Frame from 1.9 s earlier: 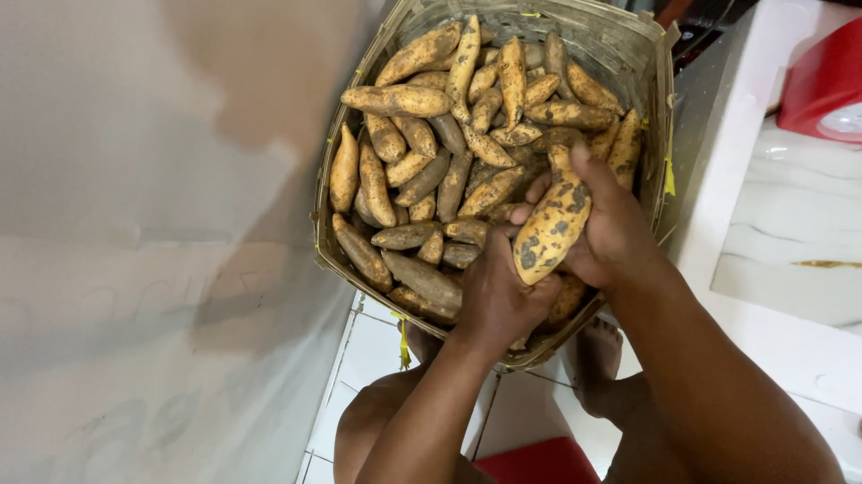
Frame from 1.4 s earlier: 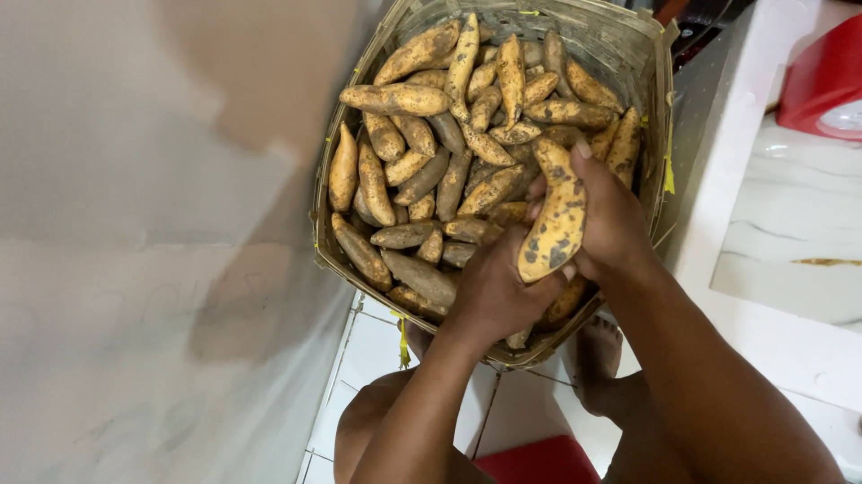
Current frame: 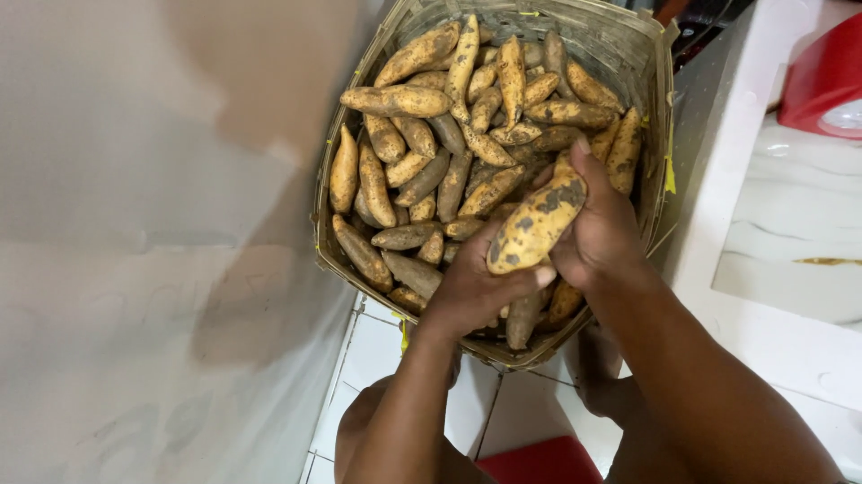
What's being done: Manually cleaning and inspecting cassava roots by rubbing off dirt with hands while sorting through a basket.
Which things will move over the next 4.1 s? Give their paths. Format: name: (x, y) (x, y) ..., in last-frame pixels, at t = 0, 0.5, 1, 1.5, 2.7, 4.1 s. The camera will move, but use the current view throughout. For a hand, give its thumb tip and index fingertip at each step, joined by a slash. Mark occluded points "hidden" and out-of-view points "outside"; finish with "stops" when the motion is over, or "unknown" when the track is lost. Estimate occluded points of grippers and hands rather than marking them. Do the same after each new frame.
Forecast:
large curved yellow cassava root with dirt patches: (533, 229) (531, 233) (527, 232) (540, 270) (536, 255) (536, 237)
left hand: (545, 280)/(539, 234) (552, 260)/(552, 236) (550, 250)/(539, 243) (553, 321)/(564, 272) (558, 309)/(565, 291) (569, 287)/(561, 259)
right hand: (581, 145)/(538, 187) (612, 132)/(562, 178) (529, 185)/(523, 204) (524, 250)/(498, 219) (535, 252)/(505, 232) (547, 176)/(528, 186)

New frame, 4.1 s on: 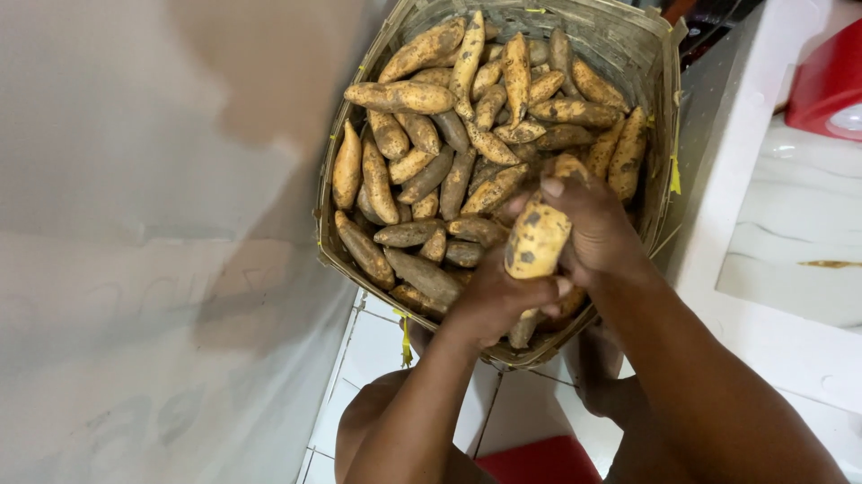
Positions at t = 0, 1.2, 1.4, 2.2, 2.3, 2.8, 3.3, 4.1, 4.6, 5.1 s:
large curved yellow cassava root with dirt patches: (539, 235) (526, 230) (555, 259) (540, 240) (540, 242) (542, 225) (525, 205) (545, 225) (526, 238) (537, 238)
left hand: (572, 286)/(564, 258) (553, 279)/(527, 256) (555, 305)/(556, 274) (565, 278)/(529, 241) (556, 300)/(557, 270) (552, 265)/(526, 243) (543, 263)/(525, 234) (556, 263)/(529, 231) (559, 273)/(552, 253) (556, 287)/(551, 245)
right hand: (551, 174)/(531, 184) (528, 236)/(503, 215) (563, 241)/(509, 203) (497, 201)/(518, 195) (505, 229)/(510, 201) (521, 193)/(521, 196) (499, 248)/(495, 198) (577, 146)/(533, 189) (555, 178)/(500, 202) (540, 191)/(502, 219)

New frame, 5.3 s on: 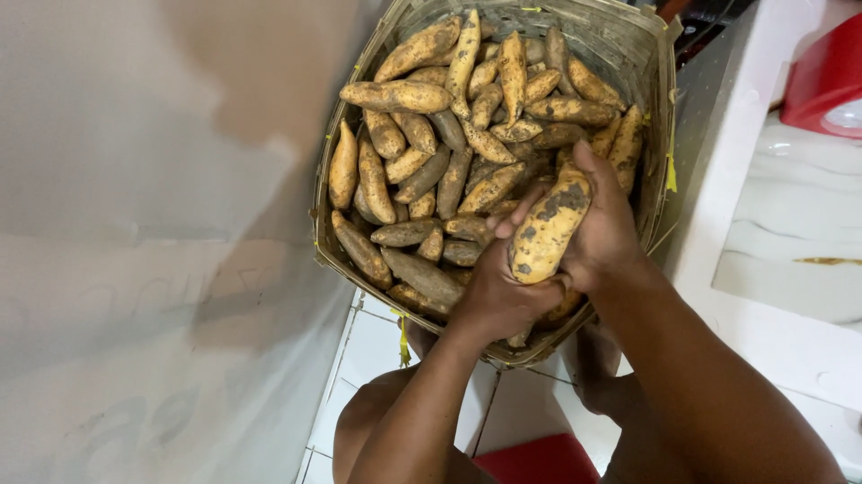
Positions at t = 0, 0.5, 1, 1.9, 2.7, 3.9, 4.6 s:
large curved yellow cassava root with dirt patches: (548, 229) (540, 229) (537, 226) (516, 230) (532, 239) (547, 270) (545, 249)
left hand: (555, 291)/(553, 245) (556, 266)/(533, 211) (540, 264)/(518, 220) (520, 224)/(505, 227) (556, 266)/(537, 247) (560, 308)/(566, 270) (543, 296)/(538, 249)
right hand: (586, 150)/(517, 215) (575, 153)/(502, 214) (581, 147)/(504, 209) (527, 197)/(529, 208) (511, 213)/(520, 207) (529, 222)/(518, 203) (541, 173)/(523, 192)

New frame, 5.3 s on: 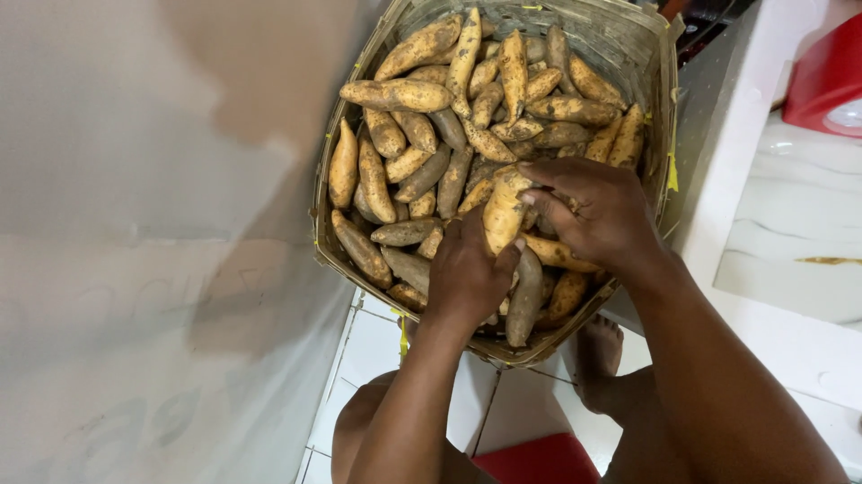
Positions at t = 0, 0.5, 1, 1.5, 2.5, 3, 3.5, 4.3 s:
large curved yellow cassava root with dirt patches: (504, 215) (491, 211) (487, 209) (490, 209) (493, 209) (483, 207) stops
left hand: (520, 243)/(485, 206) (516, 242)/(476, 214) (504, 241)/(465, 208) (502, 239)/(464, 205) (519, 242)/(475, 210) (501, 235)/(461, 205) (487, 228)/(447, 199) (500, 233)/(461, 203)
right hand: (525, 194)/(519, 166) (550, 188)/(529, 167) (549, 183)/(529, 165) (555, 181)/(539, 164) (534, 175)/(529, 159) (539, 177)/(528, 165) stops

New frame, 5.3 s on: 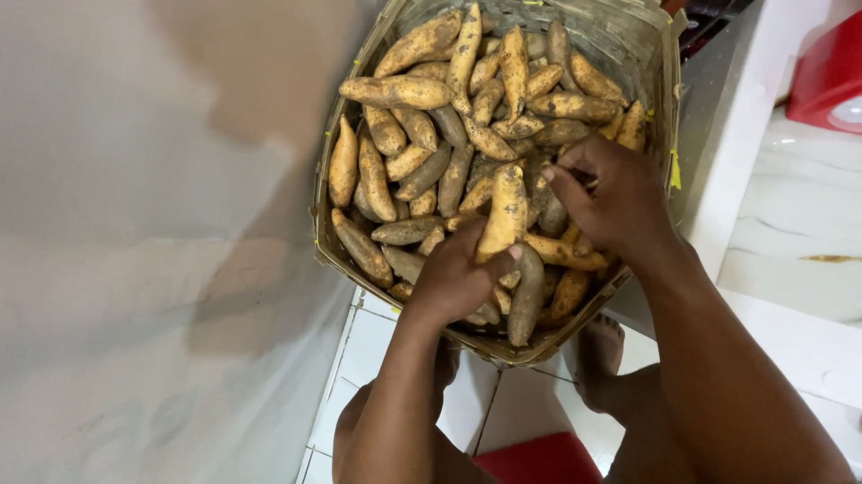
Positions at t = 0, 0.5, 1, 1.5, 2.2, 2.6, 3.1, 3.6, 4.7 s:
large curved yellow cassava root with dirt patches: (504, 222) (532, 242) (548, 255) (548, 229) (532, 231) (534, 219) (537, 225) (527, 214) (545, 254)
left hand: (523, 258)/(510, 230) (539, 282)/(532, 264) (540, 292)/(530, 279) (559, 284)/(534, 244) (562, 277)/(551, 250) (553, 267)/(532, 210) (559, 281)/(557, 256) (554, 271)/(550, 249) (553, 293)/(570, 283)
right hand: (550, 169)/(564, 168) (521, 197)/(524, 197) (564, 162)/(551, 181) (574, 139)/(535, 206) (534, 190)/(510, 211) (514, 211)/(513, 191) (529, 215)/(498, 204) (516, 214)/(505, 223) (548, 195)/(518, 196)

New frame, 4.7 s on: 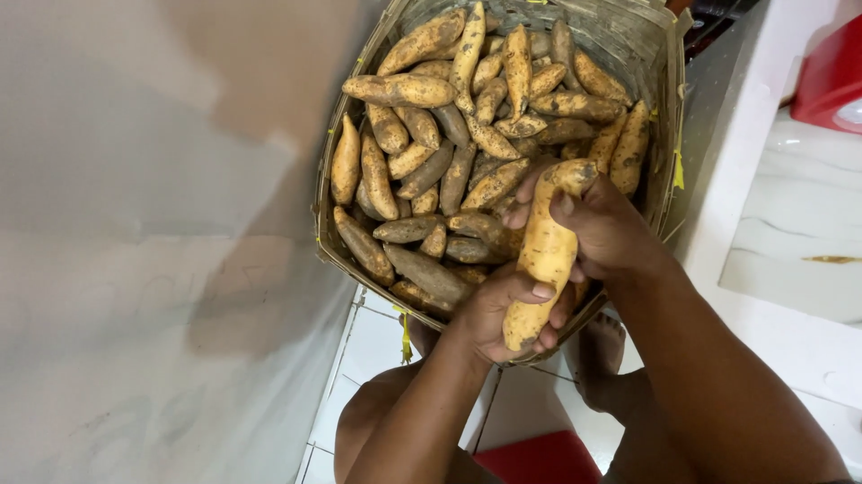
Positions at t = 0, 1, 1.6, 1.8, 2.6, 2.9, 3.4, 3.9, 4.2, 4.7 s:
large curved yellow cassava root with dirt patches: (545, 253) (568, 275) (547, 249) (544, 250) (540, 229) (538, 221) (541, 233) (574, 265) (530, 231) (561, 258)
left hand: (553, 291)/(570, 282) (560, 338)/(588, 300) (571, 327)/(571, 301) (565, 324)/(572, 298) (560, 265)/(523, 235) (554, 279)/(554, 243) (544, 291)/(546, 252) (562, 339)/(576, 311) (565, 282)/(536, 250) (562, 334)/(571, 304)
right hand: (549, 194)/(519, 195) (571, 251)/(533, 238) (562, 249)/(517, 207) (570, 248)/(525, 218) (500, 189)/(522, 178) (510, 221)/(517, 183) (511, 247)/(509, 183) (571, 195)/(533, 206) (507, 228)/(506, 193) (551, 175)/(533, 222)

